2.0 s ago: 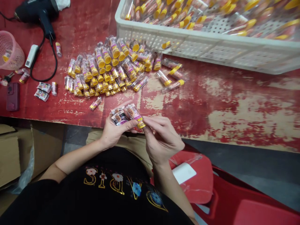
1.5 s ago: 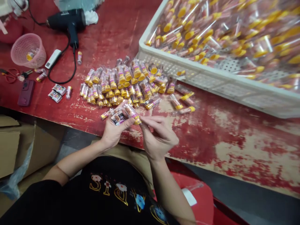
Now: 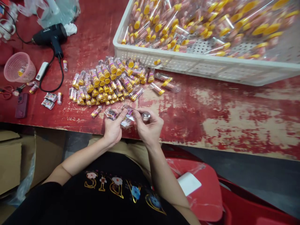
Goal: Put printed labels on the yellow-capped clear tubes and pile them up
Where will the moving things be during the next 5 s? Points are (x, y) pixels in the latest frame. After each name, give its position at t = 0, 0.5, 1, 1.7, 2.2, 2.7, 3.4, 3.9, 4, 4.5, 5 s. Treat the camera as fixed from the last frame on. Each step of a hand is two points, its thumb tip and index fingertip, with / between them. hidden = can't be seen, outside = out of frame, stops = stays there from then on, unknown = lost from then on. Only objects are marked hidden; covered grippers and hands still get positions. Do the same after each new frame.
stack of printed labels: (114, 116) (111, 113) (112, 117) (116, 116) (116, 118) (108, 109) (122, 112) (131, 112) (131, 111) (134, 112) (138, 113)
yellow-capped clear tube: (146, 117) (145, 119) (150, 126) (143, 123) (135, 119) (136, 92) hidden hidden hidden hidden hidden
left hand: (129, 110)/(121, 112) (126, 106)/(120, 112) (130, 112)/(124, 115) (134, 114)/(126, 113) (137, 122)/(131, 108) (120, 104)/(121, 98) (132, 111)/(132, 107) (145, 117)/(141, 108) (145, 118)/(140, 108) unknown
right hand: (133, 112)/(133, 113) (143, 114)/(141, 107) (135, 119)/(136, 125) (144, 131)/(146, 117) (142, 128)/(143, 119) (144, 99)/(144, 92) (248, 128)/(240, 123) outside outside outside outside

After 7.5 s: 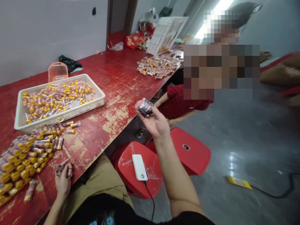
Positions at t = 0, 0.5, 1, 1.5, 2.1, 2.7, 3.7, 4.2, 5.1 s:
stack of printed labels: (62, 170) (76, 147) (51, 171) (43, 188) (38, 208) (33, 216) (62, 177) (73, 162) outside
bundle of printed labels: (145, 108) (94, 139) (65, 160) (55, 178) (50, 194) (42, 200) (128, 119) (96, 140) hidden
left hand: (68, 165)/(69, 161) (82, 145)/(92, 142) (65, 167)/(67, 161) (53, 181)/(59, 177) (49, 197)/(52, 190) (41, 203)/(46, 192) unknown
right hand: (152, 106)/(148, 104) (93, 151)/(107, 129) (70, 165)/(66, 153) (60, 174)/(58, 168) (57, 190)/(60, 179) (52, 193)/(54, 185) (135, 121)/(131, 119) (103, 139)/(104, 131) (59, 197)/(60, 183)

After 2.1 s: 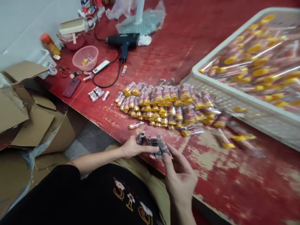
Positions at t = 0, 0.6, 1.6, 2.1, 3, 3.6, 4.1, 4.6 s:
stack of printed labels: (141, 137) (136, 137) (186, 159) (227, 177) (90, 94) (132, 115) (269, 182) (274, 192)
bundle of printed labels: (157, 146) (151, 142) hidden hidden hidden hidden hidden hidden
left hand: (161, 153)/(156, 142) (154, 146)/(152, 137) unknown
right hand: (163, 153)/(166, 145) (160, 149)/(160, 142) unknown

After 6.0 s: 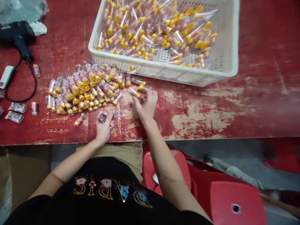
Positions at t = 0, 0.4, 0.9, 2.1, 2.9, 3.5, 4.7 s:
stack of printed labels: (102, 117) (108, 116) (108, 121) (112, 129) (20, 119) (6, 121) (122, 122)
yellow-capped clear tube: (135, 92) (129, 116) (149, 127) (126, 131) (32, 124) (16, 119) (48, 118)
yellow-capped clear tube: (146, 89) (146, 89) (146, 89) (146, 89) (146, 89) (146, 89) (136, 120)
left hand: (114, 113)/(110, 117) (120, 112)/(113, 115) (121, 116)/(117, 121) (128, 134)/(123, 116) (31, 117)/(24, 115) (21, 115)/(18, 115) (127, 110)/(123, 111)
right hand: (133, 98)/(137, 94) (134, 119)/(131, 114) (148, 132)/(152, 125) (133, 137)/(134, 132) (122, 134)/(122, 128) (124, 132)/(125, 126) (126, 116)/(124, 116)

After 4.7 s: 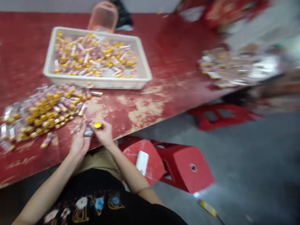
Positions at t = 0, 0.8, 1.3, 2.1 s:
stack of printed labels: (88, 131) (80, 126) (88, 121) (109, 115)
yellow-capped clear tube: (97, 126) (124, 123) (116, 118) (131, 120)
left hand: (89, 119)/(87, 121) (89, 115)/(85, 124) (99, 115)/(92, 123) (130, 111)/(120, 118)
right hand: (89, 125)/(90, 125) (118, 124)/(118, 117) (108, 122)/(116, 112) (136, 133)/(140, 116)

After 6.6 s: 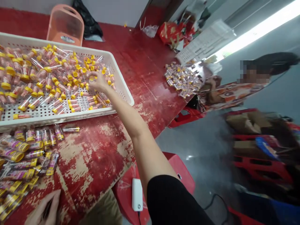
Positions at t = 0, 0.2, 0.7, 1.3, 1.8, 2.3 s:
stack of printed labels: (48, 209) (46, 205) (51, 207) (71, 180) (69, 187) hidden
handful of yellow-capped tubes: (93, 81) (103, 82) (87, 146) (91, 156) stops
left hand: (57, 197)/(59, 191) (56, 196)/(57, 190) (47, 190)/(57, 181) (72, 171)/(74, 168) (68, 177)/(73, 176) unknown
right hand: (91, 84)/(88, 78) (95, 92)/(92, 83) (78, 156)/(75, 140) (94, 179)/(97, 167) (85, 178)/(84, 177) (92, 181)/(96, 167)

